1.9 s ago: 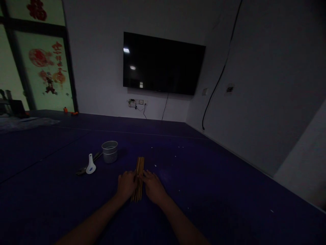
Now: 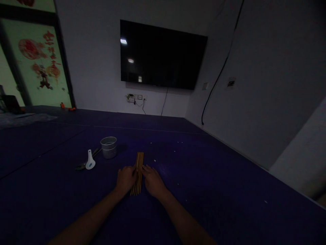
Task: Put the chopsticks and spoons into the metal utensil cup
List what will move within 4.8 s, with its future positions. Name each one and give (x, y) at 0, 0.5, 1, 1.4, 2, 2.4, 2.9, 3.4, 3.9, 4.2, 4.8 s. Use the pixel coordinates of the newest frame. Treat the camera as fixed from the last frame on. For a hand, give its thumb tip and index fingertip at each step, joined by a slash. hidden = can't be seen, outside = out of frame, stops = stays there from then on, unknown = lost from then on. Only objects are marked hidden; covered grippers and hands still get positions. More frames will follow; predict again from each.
white ceramic spoon: (90, 161) (90, 161) (90, 161) (90, 161) (90, 161) (90, 158) (90, 158) (96, 146) (142, 166) (141, 167) (151, 165)
left hand: (136, 171)/(138, 170) (136, 171)/(138, 172) (137, 171)/(138, 170) (116, 155)/(115, 154) (95, 158)/(85, 162) (97, 157)/(85, 161) (94, 159)/(86, 162) (101, 147)/(96, 146) (142, 170)/(144, 163) (141, 172)/(144, 165) (140, 168)/(136, 166)
right hand: (147, 180)/(139, 168) (147, 179)/(138, 169) (148, 180)/(138, 169) (148, 174)/(141, 166) (147, 173)/(140, 168) (147, 172)/(140, 168) (147, 172)/(140, 169) (146, 170)/(141, 163) (143, 173)/(139, 162) (143, 173)/(139, 162) (150, 170)/(151, 170)

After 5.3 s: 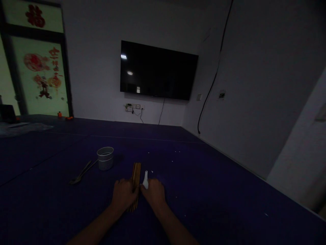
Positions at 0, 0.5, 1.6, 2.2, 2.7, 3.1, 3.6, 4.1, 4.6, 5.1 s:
metal spoon: (83, 171) (83, 171) (83, 171) (83, 171) (83, 171) (83, 170) (83, 169) (82, 166) (104, 169) (147, 175)
left hand: (139, 185)/(134, 187) (139, 187)/(134, 186) (138, 185)/(135, 185) (139, 185)/(134, 186) (137, 181)/(135, 181) (89, 161)/(84, 160) (81, 173)/(78, 178) (80, 172)/(79, 175) (103, 163)/(104, 163) (138, 184)/(142, 181)
right hand: (143, 185)/(146, 187) (144, 183)/(145, 180) (143, 183)/(143, 179) (144, 183)/(144, 180) (144, 183)/(144, 179) (145, 181)/(145, 175) (145, 182)/(145, 179) (145, 182)/(144, 178) (148, 175)/(147, 170) (153, 169)/(149, 171)

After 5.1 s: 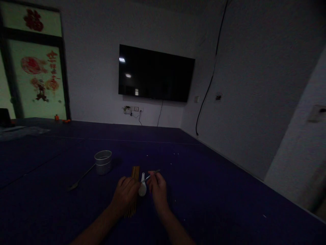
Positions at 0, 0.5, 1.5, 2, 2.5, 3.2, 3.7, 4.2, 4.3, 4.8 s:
metal spoon: (145, 180) (164, 170) (155, 179) (153, 184) (151, 188) stops
metal spoon: (83, 176) (83, 176) (83, 176) (83, 176) (83, 175) hidden hidden (142, 185) (142, 188) (157, 182)
left hand: (136, 187)/(141, 185) (132, 181)/(131, 183) (83, 167)/(81, 170) (84, 173)/(76, 182) (80, 180)/(78, 189) unknown
right hand: (152, 172)/(148, 174) (169, 169)/(167, 169) (156, 177)/(152, 178) unknown

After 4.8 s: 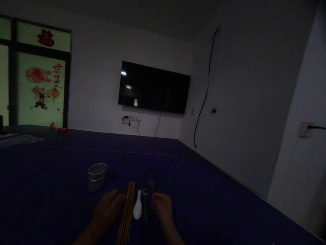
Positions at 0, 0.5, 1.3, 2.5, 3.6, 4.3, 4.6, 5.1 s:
metal spoon: (154, 201) (153, 207) stops
metal utensil cup: (97, 177) (97, 177) (97, 177) (98, 175) (166, 184) (164, 184) stops
left hand: (119, 201)/(124, 197) (123, 204)/(124, 208) (118, 195)/(117, 201) (102, 184)/(103, 181) (128, 192)/(126, 207) (126, 197)/(124, 208) (125, 197)/(123, 208) (125, 203)/(123, 214)
right hand: (153, 195)/(149, 200) (154, 201)/(150, 209) (156, 199)/(152, 204) (152, 191)/(150, 187) (161, 187)/(171, 179) (160, 186)/(176, 177) (167, 187)/(176, 178) (155, 204)/(148, 208)

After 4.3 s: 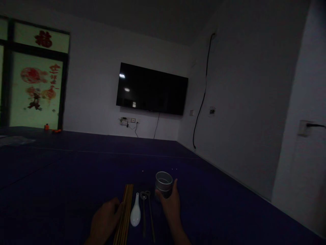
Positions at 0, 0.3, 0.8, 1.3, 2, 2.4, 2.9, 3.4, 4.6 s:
left hand: (122, 201)/(121, 214) (122, 202)/(119, 214) (122, 208)/(120, 221) (124, 211)/(119, 223) (122, 213)/(117, 224) (120, 213)/(116, 221) (120, 214)/(116, 220) (119, 215)/(116, 219) (116, 214)/(114, 216)
right hand: (159, 189)/(176, 179) (167, 189)/(176, 180) (155, 208)/(147, 214) (153, 210)/(144, 214) stops

